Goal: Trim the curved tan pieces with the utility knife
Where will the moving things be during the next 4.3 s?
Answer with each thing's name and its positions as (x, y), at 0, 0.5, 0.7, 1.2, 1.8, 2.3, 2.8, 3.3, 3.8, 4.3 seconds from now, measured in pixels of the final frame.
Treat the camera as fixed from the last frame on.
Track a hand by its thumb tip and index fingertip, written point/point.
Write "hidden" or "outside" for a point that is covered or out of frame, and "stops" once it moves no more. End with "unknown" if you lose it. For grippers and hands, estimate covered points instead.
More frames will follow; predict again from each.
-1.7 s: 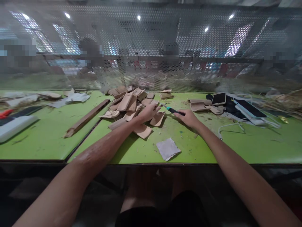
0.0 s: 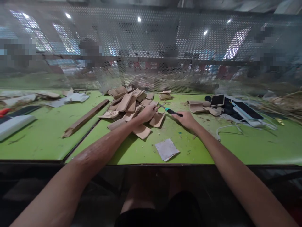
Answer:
right hand: (172, 114)/(174, 119) (172, 113)/(173, 115) (172, 113)/(172, 113) (172, 114)/(172, 114) (172, 114)/(172, 115) (172, 114)/(172, 116) (172, 113)/(172, 117) (172, 113)/(172, 113) stops

